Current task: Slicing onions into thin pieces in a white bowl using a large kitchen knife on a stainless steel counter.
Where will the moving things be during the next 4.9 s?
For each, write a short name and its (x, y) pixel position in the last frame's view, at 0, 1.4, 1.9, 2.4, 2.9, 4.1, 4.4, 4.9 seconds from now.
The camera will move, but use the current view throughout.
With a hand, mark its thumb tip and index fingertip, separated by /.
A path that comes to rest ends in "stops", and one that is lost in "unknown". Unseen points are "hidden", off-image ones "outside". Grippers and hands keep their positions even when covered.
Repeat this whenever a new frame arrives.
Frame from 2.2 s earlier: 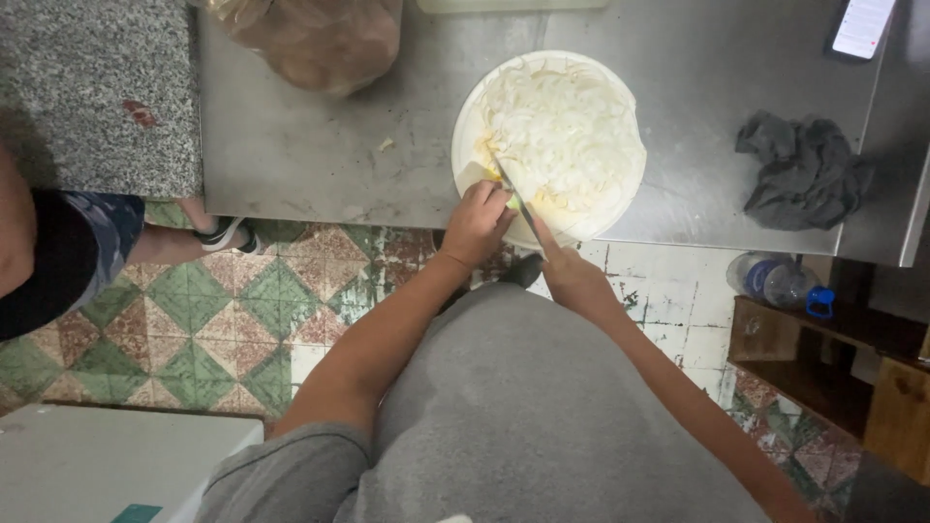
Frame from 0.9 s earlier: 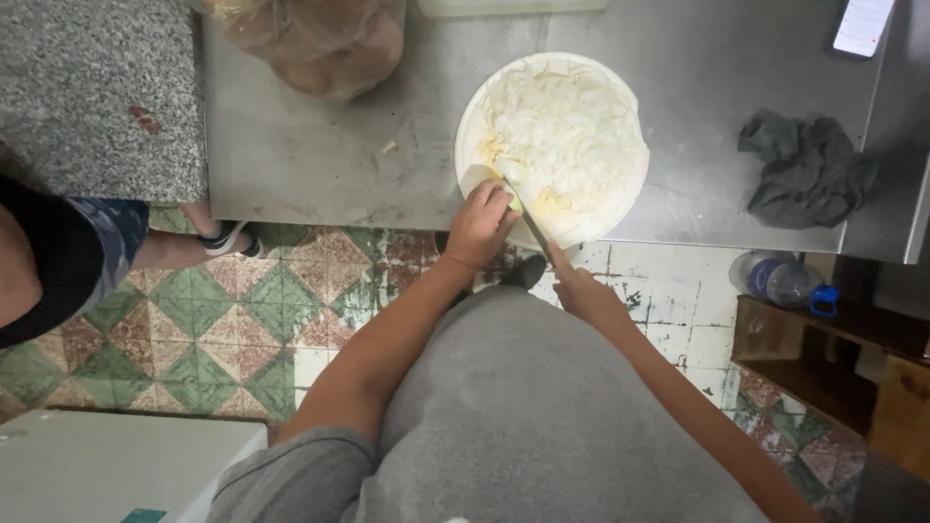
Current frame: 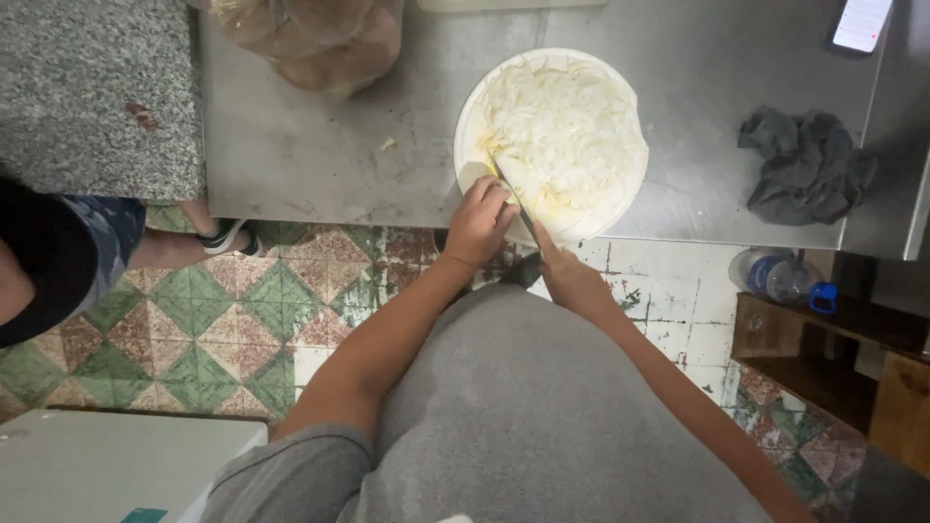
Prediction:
right hand: (539, 269)/(534, 222) (562, 279)/(555, 228) (551, 277)/(547, 230) (547, 275)/(542, 226) (547, 278)/(543, 229) (551, 289)/(547, 236) (549, 290)/(545, 236) (534, 271)/(531, 222)

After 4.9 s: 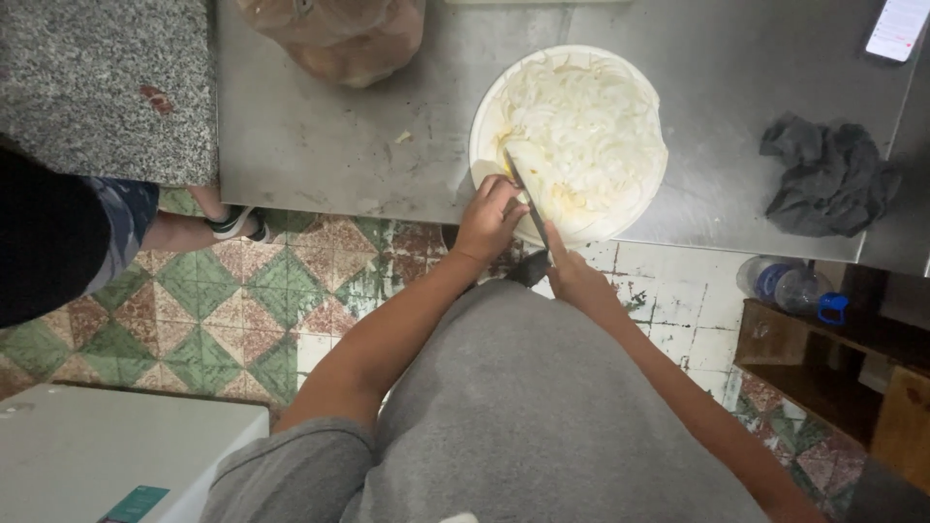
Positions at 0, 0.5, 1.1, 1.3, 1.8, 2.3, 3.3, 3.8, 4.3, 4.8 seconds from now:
large kitchen knife: (533, 209) (539, 225) (577, 236) (575, 247) (558, 239) (543, 228) (527, 220) (547, 228) (567, 206) (560, 242)
left hand: (530, 203)/(520, 193) (531, 205)/(517, 188) (526, 212)/(523, 192) (527, 213)/(523, 200) (524, 214)/(521, 202) (525, 219)/(523, 206) (522, 219)/(519, 201) (513, 192)/(511, 188) (521, 139)/(528, 132) (511, 170)/(526, 159)
right hand: (546, 272)/(545, 223) (558, 285)/(554, 235) (609, 299)/(596, 242) (618, 305)/(599, 249) (595, 296)/(573, 244) (572, 279)/(551, 236) (540, 264)/(533, 226) (579, 283)/(567, 236) (591, 274)/(588, 224) (582, 304)/(582, 257)

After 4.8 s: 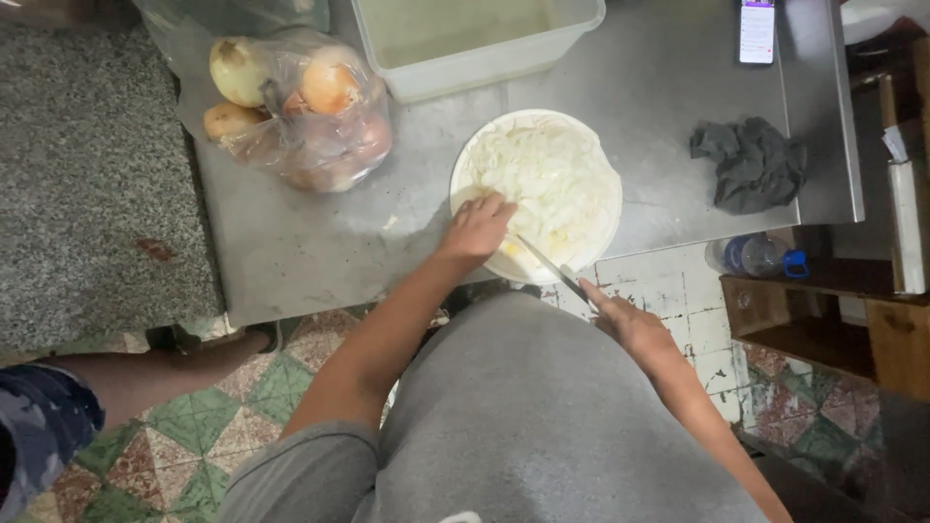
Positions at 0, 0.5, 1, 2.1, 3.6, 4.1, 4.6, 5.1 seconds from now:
large kitchen knife: (559, 273) (570, 251) (594, 240) (607, 236) (578, 269) (563, 267) (584, 256) (569, 262)
left hand: (495, 223)/(505, 210) (503, 204)/(502, 204) (500, 228)/(517, 215) (506, 216)/(504, 195) (527, 266)/(509, 246) (517, 258)/(512, 260) (502, 252)/(501, 246) (496, 229)/(495, 225)
right hand: (597, 322)/(583, 281) (596, 305)/(588, 259) (632, 293)/(620, 252) (650, 281)/(630, 239) (622, 304)/(609, 258) (609, 306)/(580, 257) (634, 291)/(607, 256) (617, 294)/(591, 258)

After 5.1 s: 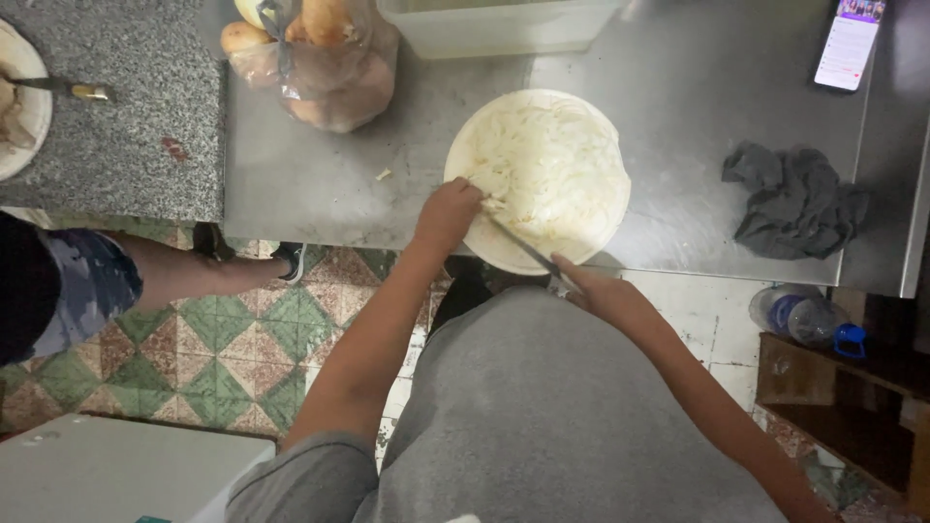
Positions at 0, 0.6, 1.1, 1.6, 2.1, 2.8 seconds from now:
large kitchen knife: (533, 254) (524, 247) (511, 239) (560, 217) (586, 222) (669, 206)
left hand: (478, 205)/(480, 202) (483, 231)/(478, 228) (485, 235)/(483, 235) (490, 206)/(486, 202) (522, 215)/(516, 203) (504, 222)/(515, 208)
right hand: (573, 299)/(557, 256) (557, 294)/(542, 249) (548, 282)/(529, 237) (593, 277)/(580, 229) (619, 283)/(606, 237) (670, 271)/(687, 228)

